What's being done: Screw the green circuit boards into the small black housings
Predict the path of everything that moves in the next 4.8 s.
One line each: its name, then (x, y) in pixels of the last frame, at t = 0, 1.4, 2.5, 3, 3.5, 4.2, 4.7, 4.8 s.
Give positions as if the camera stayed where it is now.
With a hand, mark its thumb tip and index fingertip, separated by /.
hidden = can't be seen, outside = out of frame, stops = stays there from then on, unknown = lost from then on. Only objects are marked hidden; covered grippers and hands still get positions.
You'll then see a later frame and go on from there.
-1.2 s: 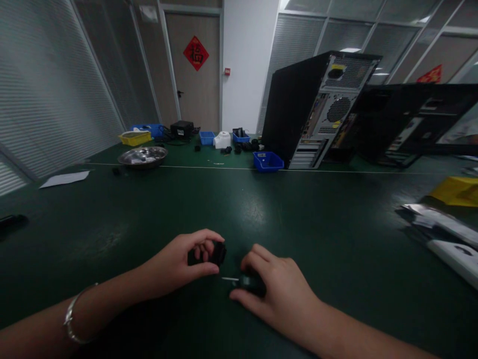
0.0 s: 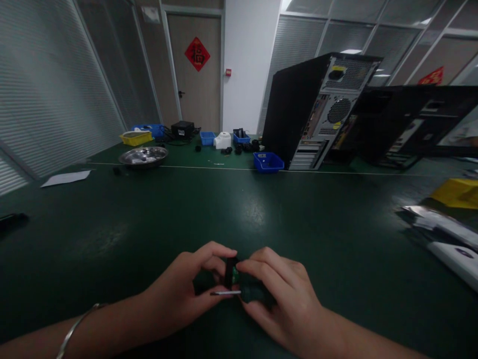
green-handled screwdriver: (249, 293) (245, 298) (244, 312) (243, 311) (254, 265) (252, 271) (250, 275) (250, 275)
small black housing: (230, 271) (224, 250) hidden hidden (211, 253) (215, 255) stops
small green circuit board: (235, 273) hidden hidden hidden (208, 253) stops
left hand: (230, 295)/(237, 257) (223, 256)/(229, 238) unknown
right hand: (249, 288)/(237, 273) (245, 296)/(227, 264) (239, 319)/(222, 305) (239, 323)/(222, 308) (247, 274)/(235, 247) (243, 275)/(225, 256) (239, 277)/(223, 258) (239, 277)/(222, 259)

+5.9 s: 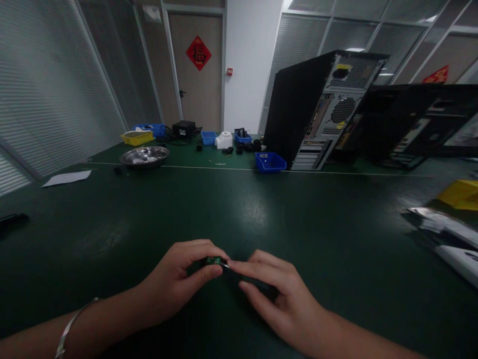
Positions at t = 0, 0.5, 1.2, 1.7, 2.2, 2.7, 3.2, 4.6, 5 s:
green-handled screwdriver: (254, 283) (256, 281) (252, 285) (258, 276) (256, 276) (257, 273) (258, 268) (258, 277) (254, 288)
small black housing: (214, 261) (215, 260) (218, 249) (215, 252) (217, 255) (217, 253) (213, 298) (226, 264) (230, 282)
small green circuit board: (213, 260) (214, 259) (214, 250) (213, 251) (216, 253) hidden hidden hidden hidden
left hand: (223, 268)/(232, 267) (222, 267)/(235, 264) (218, 257)/(227, 236) (222, 257)/(233, 247) (223, 259)/(238, 252) (223, 251)/(232, 250) (231, 328)/(239, 311) (230, 287)/(234, 258) (240, 323)/(239, 278)
right hand: (244, 286)/(225, 265) (246, 283)/(227, 264) (247, 296)/(228, 266) (248, 277)/(230, 257) (246, 277)/(229, 257) (247, 273)/(230, 253) (248, 268)/(233, 250) (244, 291)/(244, 276) (239, 302)/(239, 284)

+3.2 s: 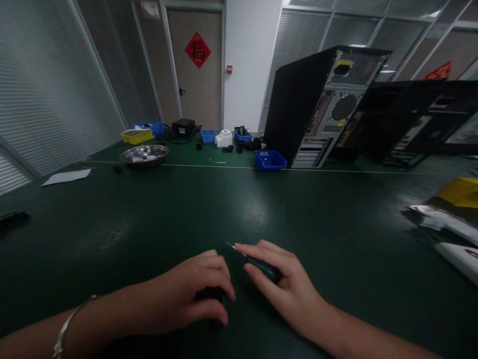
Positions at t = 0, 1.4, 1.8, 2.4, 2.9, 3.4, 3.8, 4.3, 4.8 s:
green-handled screwdriver: (258, 265) (258, 274) (253, 285) (252, 291) (249, 301) (251, 298) (249, 301) (253, 277) (254, 273)
small black housing: (213, 295) (225, 262) (229, 280) (232, 278) (227, 257) (105, 188) (132, 189) (165, 191) (215, 251)
small green circuit board: hidden hidden hidden (237, 280) hidden hidden hidden hidden (213, 250)
left hand: (231, 325)/(238, 308) (229, 284)/(233, 256) (240, 320)/(239, 276) (241, 315)/(237, 276) (229, 267)/(232, 247) (124, 175)/(124, 171) unknown
right hand: (247, 266)/(232, 248) (243, 289)/(243, 273) (238, 299)/(238, 282) (237, 301)/(239, 284) (234, 321)/(227, 266) (239, 314)/(226, 291) (239, 317)/(226, 295) (242, 292)/(230, 268) (245, 275)/(227, 255)

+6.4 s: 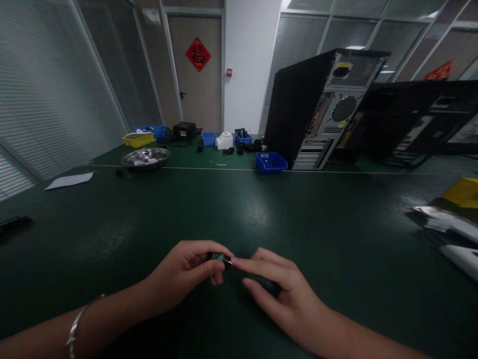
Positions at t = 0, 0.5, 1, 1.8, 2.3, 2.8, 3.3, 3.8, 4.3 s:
green-handled screwdriver: (256, 280) (257, 276) (256, 278) (255, 278) (257, 281) (260, 268) (258, 268) (253, 283) (252, 287)
small black housing: (219, 259) (217, 249) (218, 258) (217, 259) (220, 260) (211, 303) (207, 302) (218, 305) (218, 288)
small green circuit board: (217, 257) (213, 248) (214, 252) (216, 259) (217, 256) (222, 314) (244, 311) (245, 305) (247, 298)
left hand: (224, 264)/(235, 259) (222, 259)/(222, 248) (224, 274)/(228, 257) (219, 263)/(235, 262) (221, 260)/(234, 266) (224, 326)/(230, 323) (228, 342)/(220, 297) (222, 354)/(219, 307) (222, 320)/(222, 285)
right hand: (246, 282)/(227, 260) (248, 278)/(230, 257) (246, 283)/(228, 260) (247, 282)/(228, 260) (246, 283)/(228, 261) (251, 269)/(234, 250) (246, 282)/(239, 258) (246, 325)/(251, 297) (252, 308)/(246, 294)

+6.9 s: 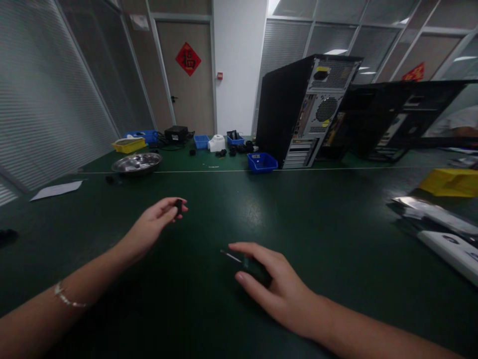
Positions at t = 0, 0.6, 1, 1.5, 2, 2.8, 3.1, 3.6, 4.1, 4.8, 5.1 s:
green-handled screwdriver: (250, 266) (247, 269) (249, 267) (248, 270) (247, 269) (246, 274) (242, 281) (247, 266) (249, 267) (248, 268) (250, 262)
small black housing: (179, 206) (212, 251) (213, 252) (212, 256) (211, 257) (212, 256) (214, 248) (214, 254) (211, 253) (212, 253) (204, 284)
small green circuit board: hidden (211, 251) (210, 250) (209, 252) (209, 254) (213, 261) (209, 253) (212, 256) (210, 252) (213, 277) (214, 289)
left hand: (178, 207)/(183, 202) (216, 255)/(227, 245) (213, 257)/(226, 249) (213, 256)/(224, 260) (213, 258)/(225, 262) (217, 271)/(221, 256) (212, 259)/(219, 246) (209, 253)/(227, 248) (210, 256)/(225, 249) (213, 250)/(223, 252) (218, 296)/(218, 290)
right hand: (241, 277)/(230, 251) (241, 274)/(223, 255) (241, 272)/(224, 254) (240, 274)/(222, 255) (239, 275)/(223, 256) (240, 283)/(225, 257) (238, 293)/(220, 265) (242, 273)/(227, 256) (243, 273)/(227, 257) (242, 274)/(227, 258) (245, 266)/(232, 249)

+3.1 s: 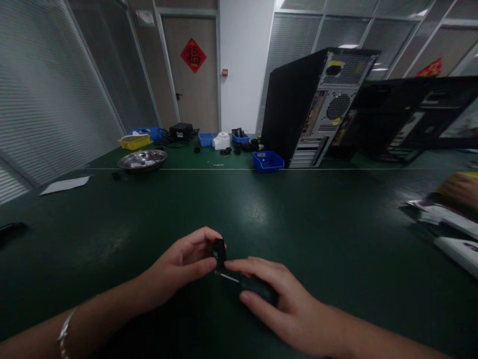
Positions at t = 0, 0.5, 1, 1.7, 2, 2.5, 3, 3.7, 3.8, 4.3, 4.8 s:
green-handled screwdriver: (249, 286) (254, 270) (255, 271) (255, 273) (257, 266) (256, 266) (242, 295) (257, 272) (256, 276) (256, 283) (261, 273)
small black housing: (220, 250) (220, 257) (216, 255) (217, 256) (209, 287) (214, 291) (217, 299) (229, 272) (228, 275) (232, 275) (169, 200)
small green circuit board: (215, 255) (217, 259) (215, 254) (218, 280) (219, 293) (229, 303) (229, 304) (235, 276) (234, 279) hidden hidden
left hand: (218, 262)/(225, 248) (215, 255)/(233, 250) (215, 259)/(231, 251) (218, 252)/(228, 254) (223, 300)/(223, 293) (220, 324)/(231, 280) (218, 335)/(223, 298) (237, 301)/(238, 267) (239, 303)/(238, 269) (240, 285)/(238, 272) (169, 200)/(173, 196)
right hand: (245, 299)/(226, 269) (248, 277)/(233, 259) (249, 277)/(233, 260) (248, 278)/(233, 261) (252, 270)/(239, 252) (248, 275)/(238, 254) (229, 326)/(231, 297) (234, 288)/(234, 276) (234, 289)/(234, 277) (234, 292)/(228, 276) (246, 279)/(234, 264)

